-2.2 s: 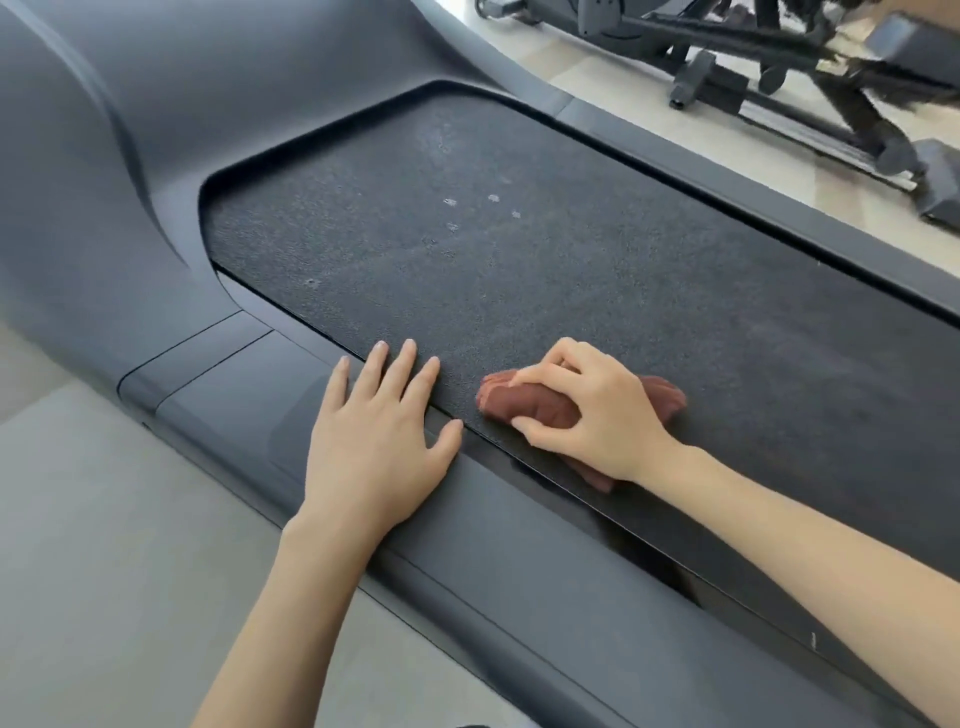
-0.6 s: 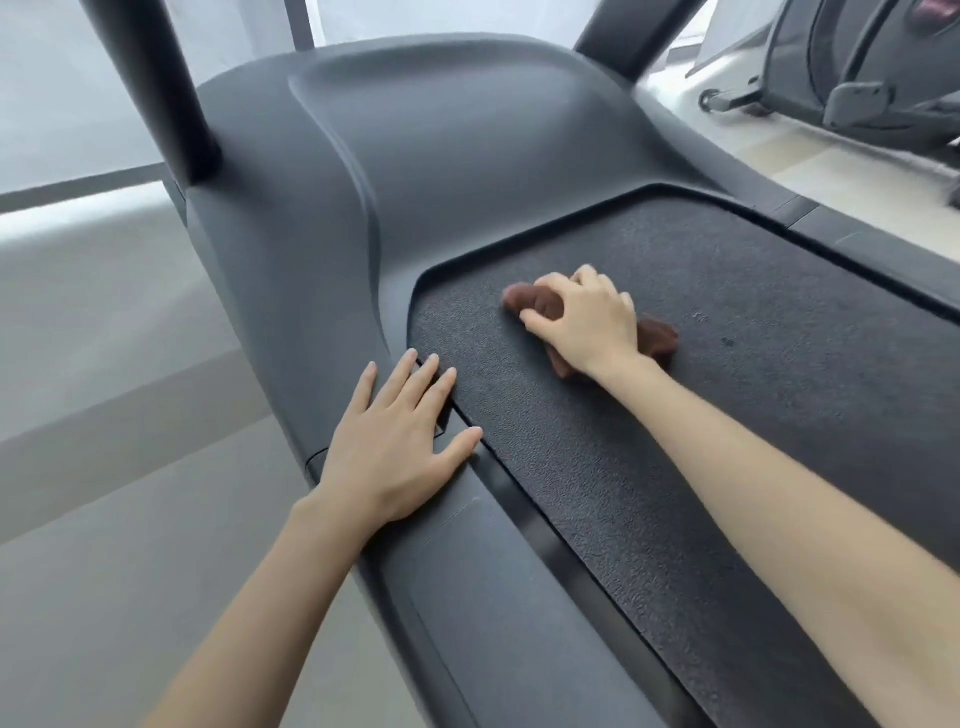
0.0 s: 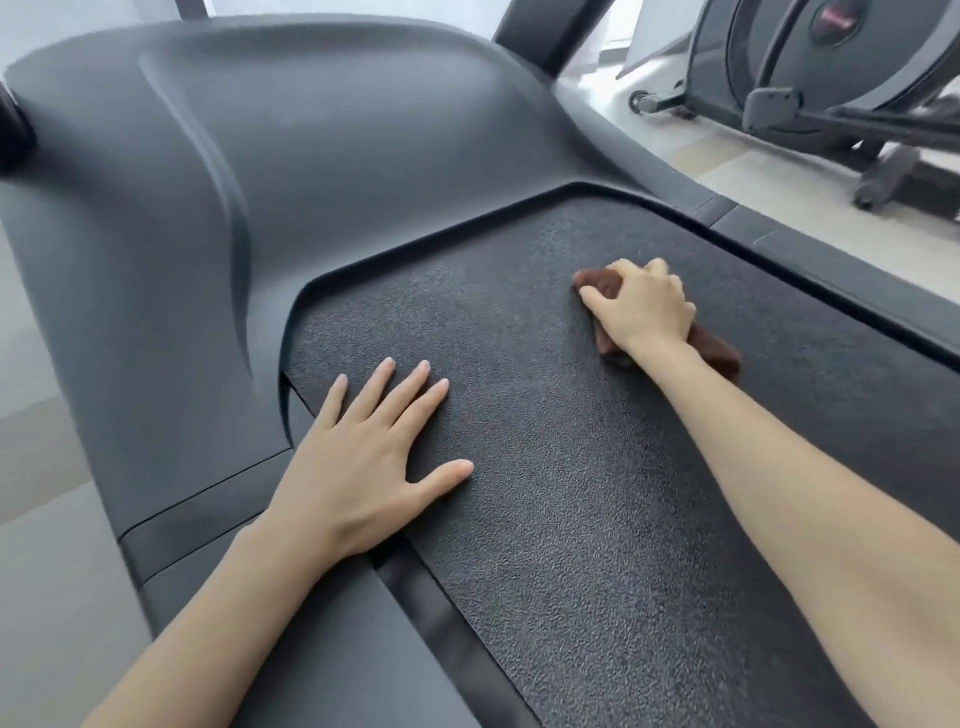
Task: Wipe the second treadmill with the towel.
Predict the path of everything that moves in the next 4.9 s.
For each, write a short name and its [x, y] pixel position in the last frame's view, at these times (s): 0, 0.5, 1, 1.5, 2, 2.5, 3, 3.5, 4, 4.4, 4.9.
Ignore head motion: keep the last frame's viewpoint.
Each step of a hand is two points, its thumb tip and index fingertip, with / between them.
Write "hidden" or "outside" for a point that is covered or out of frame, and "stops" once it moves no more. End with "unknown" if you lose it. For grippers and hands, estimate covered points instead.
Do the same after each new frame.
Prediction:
reddish-brown towel: [612, 315] [674, 409] [681, 579] [683, 414] [751, 496] [633, 303] [476, 256] [506, 397] [552, 683] outside hidden
left hand: [467, 462]/[448, 363] [461, 459]/[450, 371] [462, 485]/[448, 384] [461, 495]/[448, 393] [461, 495]/[447, 399] [438, 458]/[448, 383] [433, 463]/[450, 380] [419, 475]/[429, 399] [330, 646]/[361, 522] outside unknown
right hand: [583, 286]/[608, 271] [622, 407]/[627, 372] [624, 585]/[625, 527] [643, 401]/[663, 374] [693, 498]/[702, 457] [612, 277]/[638, 271] [440, 260]/[450, 243] [464, 419]/[454, 385] outside/[462, 661] outside unknown

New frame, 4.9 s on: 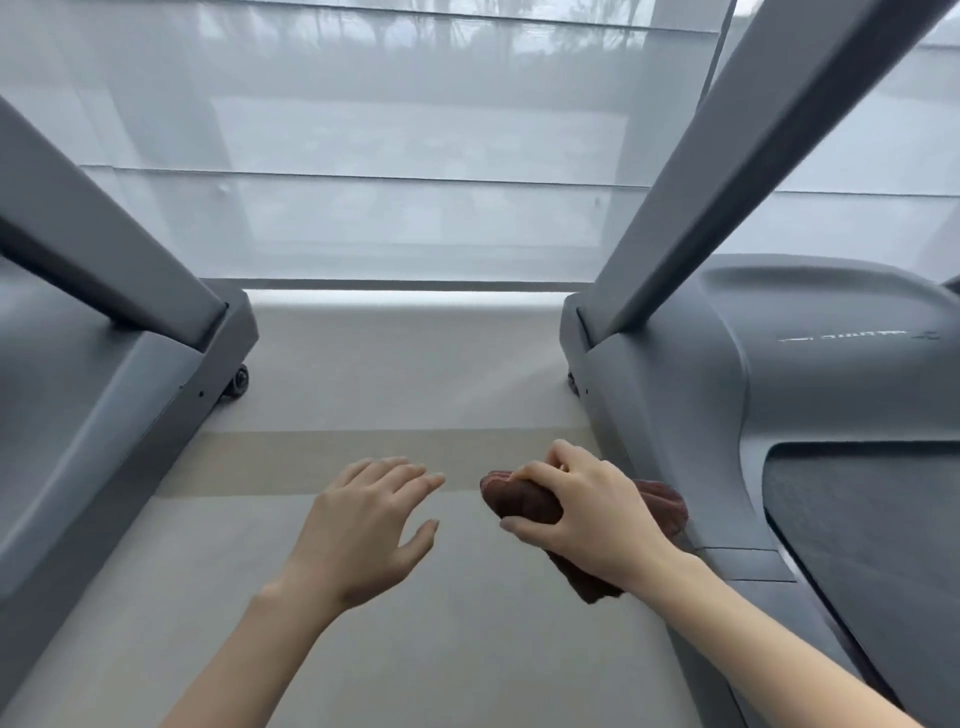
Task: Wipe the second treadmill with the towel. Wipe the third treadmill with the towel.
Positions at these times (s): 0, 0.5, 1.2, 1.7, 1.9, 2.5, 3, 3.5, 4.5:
reddish-brown towel: [546, 507] [463, 356] outside hidden hidden hidden hidden hidden hidden
left hand: [431, 525]/[432, 497] [382, 387]/[381, 344] outside unknown
right hand: [499, 520]/[509, 484] [425, 358]/[436, 342] outside unknown

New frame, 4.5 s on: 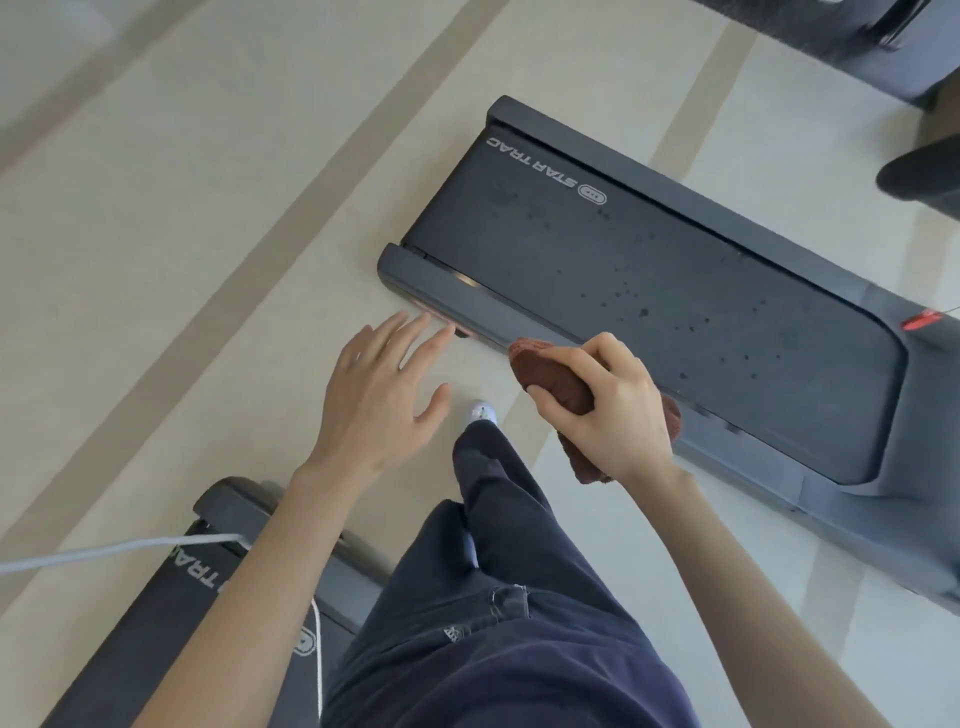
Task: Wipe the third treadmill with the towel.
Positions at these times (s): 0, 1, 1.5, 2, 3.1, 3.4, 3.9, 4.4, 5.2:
reddish-brown towel: [578, 398] [487, 120] [435, 67] [458, 201] [482, 205] [449, 245] [449, 198] [446, 257] [440, 259]
left hand: [441, 383]/[442, 330] [377, 122]/[385, 90] [345, 57]/[357, 33] [400, 187]/[402, 170] [423, 255]/[427, 237] [419, 251]/[419, 236] [414, 250]/[411, 234] [415, 250]/[414, 232] [426, 237]/[428, 221]
right hand: [538, 386]/[545, 357] [460, 110]/[469, 100] [414, 60]/[427, 50] [445, 195]/[453, 192] [470, 201]/[479, 195] [437, 241]/[445, 236] [437, 194]/[445, 188] [434, 255]/[438, 250] [426, 258]/[429, 252]

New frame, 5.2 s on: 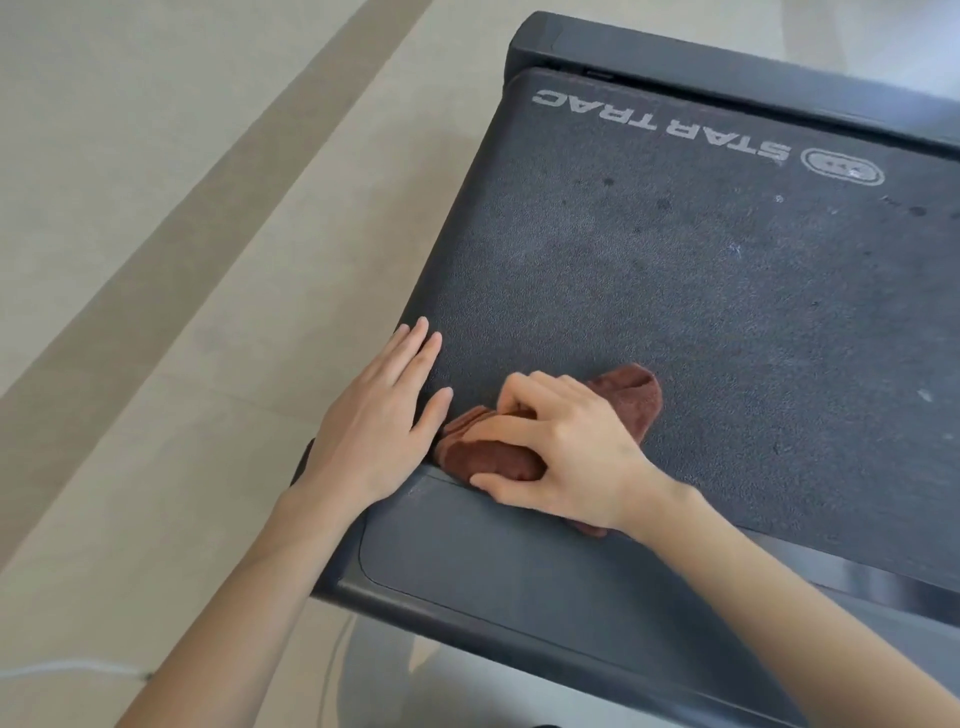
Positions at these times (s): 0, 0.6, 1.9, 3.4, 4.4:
reddish-brown towel: [528, 459] [622, 393] [722, 385] [764, 311] [913, 422]
left hand: [446, 382]/[440, 323] [486, 379]/[475, 314] [611, 411]/[602, 358] [609, 412]/[603, 359] [681, 435]/[677, 365]
right hand: [475, 473]/[473, 440] [572, 392]/[572, 363] [679, 374]/[740, 322] [718, 303]/[748, 279] [858, 402]/[908, 401]

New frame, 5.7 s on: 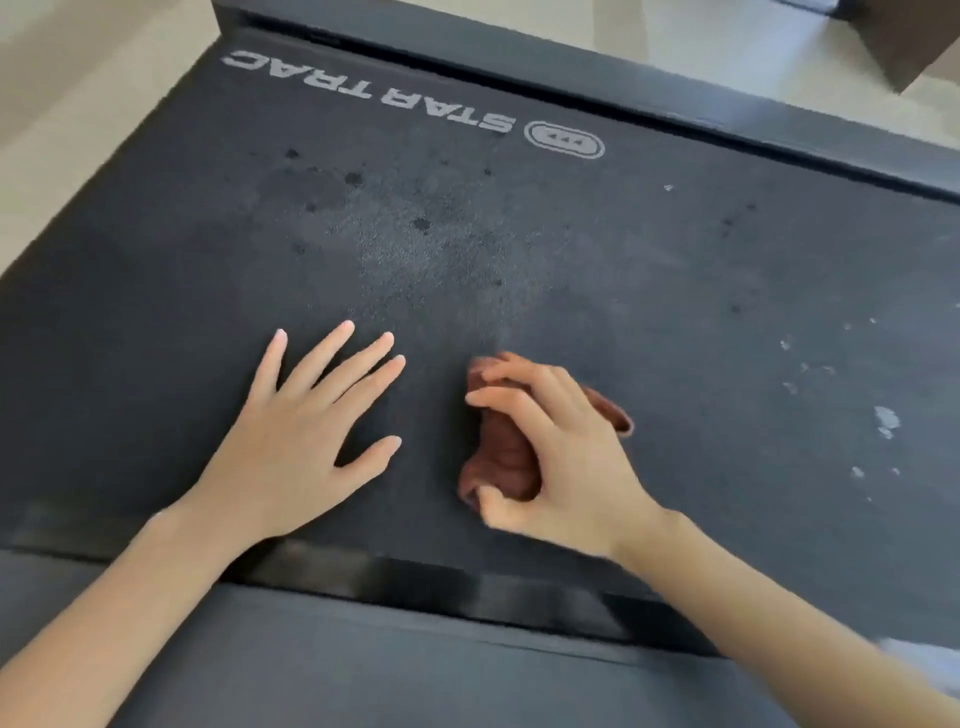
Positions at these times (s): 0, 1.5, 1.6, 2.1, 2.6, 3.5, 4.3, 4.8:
reddish-brown towel: [514, 444] [648, 531] [721, 552] [884, 492] [885, 421] [787, 351] [652, 357] outside
left hand: [395, 439]/[394, 368] [581, 451]/[557, 381] [588, 451]/[559, 378] [711, 477]/[676, 413] [630, 458]/[631, 405] [634, 452]/[612, 386] [564, 408]/[534, 322] [609, 376]/[610, 320]
right hand: [480, 475]/[473, 394] [616, 569]/[631, 475] [684, 576]/[696, 485] [835, 483]/[856, 436] [849, 420]/[852, 369] [746, 349]/[764, 314] [618, 365]/[629, 322] [923, 439]/[942, 408]

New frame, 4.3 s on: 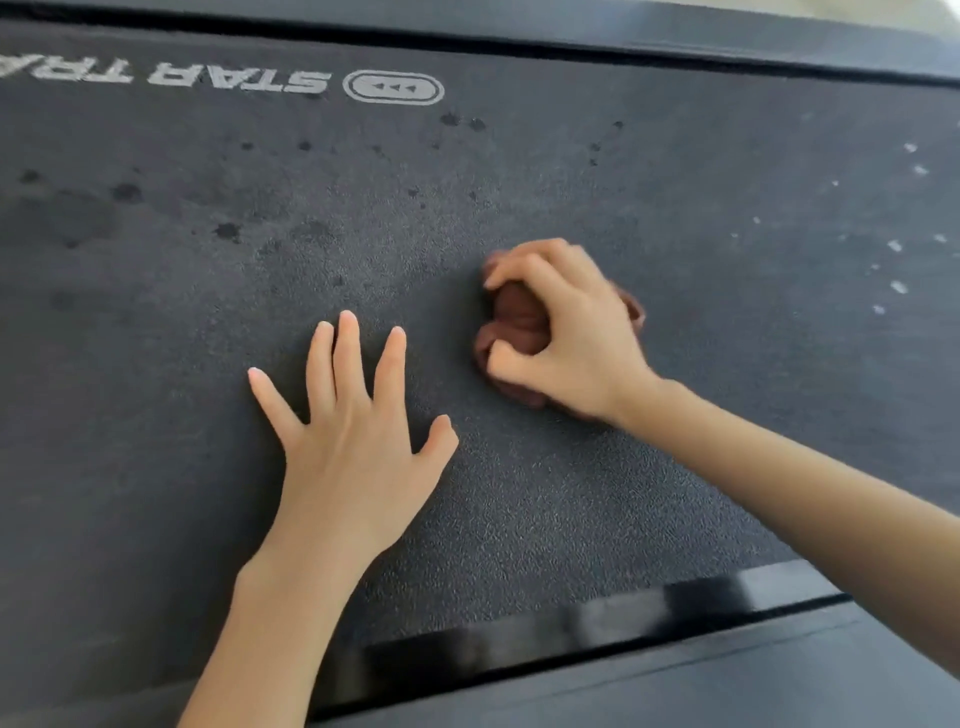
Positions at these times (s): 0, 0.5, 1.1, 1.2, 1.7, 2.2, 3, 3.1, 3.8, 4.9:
reddish-brown towel: [530, 323] [865, 335] [873, 448] [953, 437] [897, 447] outside outside [951, 290] [914, 277] outside
left hand: [442, 411]/[388, 319] [482, 360]/[471, 294] [690, 397]/[680, 332] [688, 399]/[679, 332] [824, 375]/[819, 312] [846, 379]/[815, 321] [843, 378]/[816, 319] [843, 376]/[810, 313] [831, 363]/[781, 299] [905, 391]/[843, 326]
right hand: [493, 343]/[496, 288] [820, 333]/[832, 292] [827, 439]/[856, 395] [898, 419]/[941, 393] [853, 435]/[888, 390] outside outside [922, 291]/[937, 256] [887, 285]/[872, 253] outside/[938, 361]

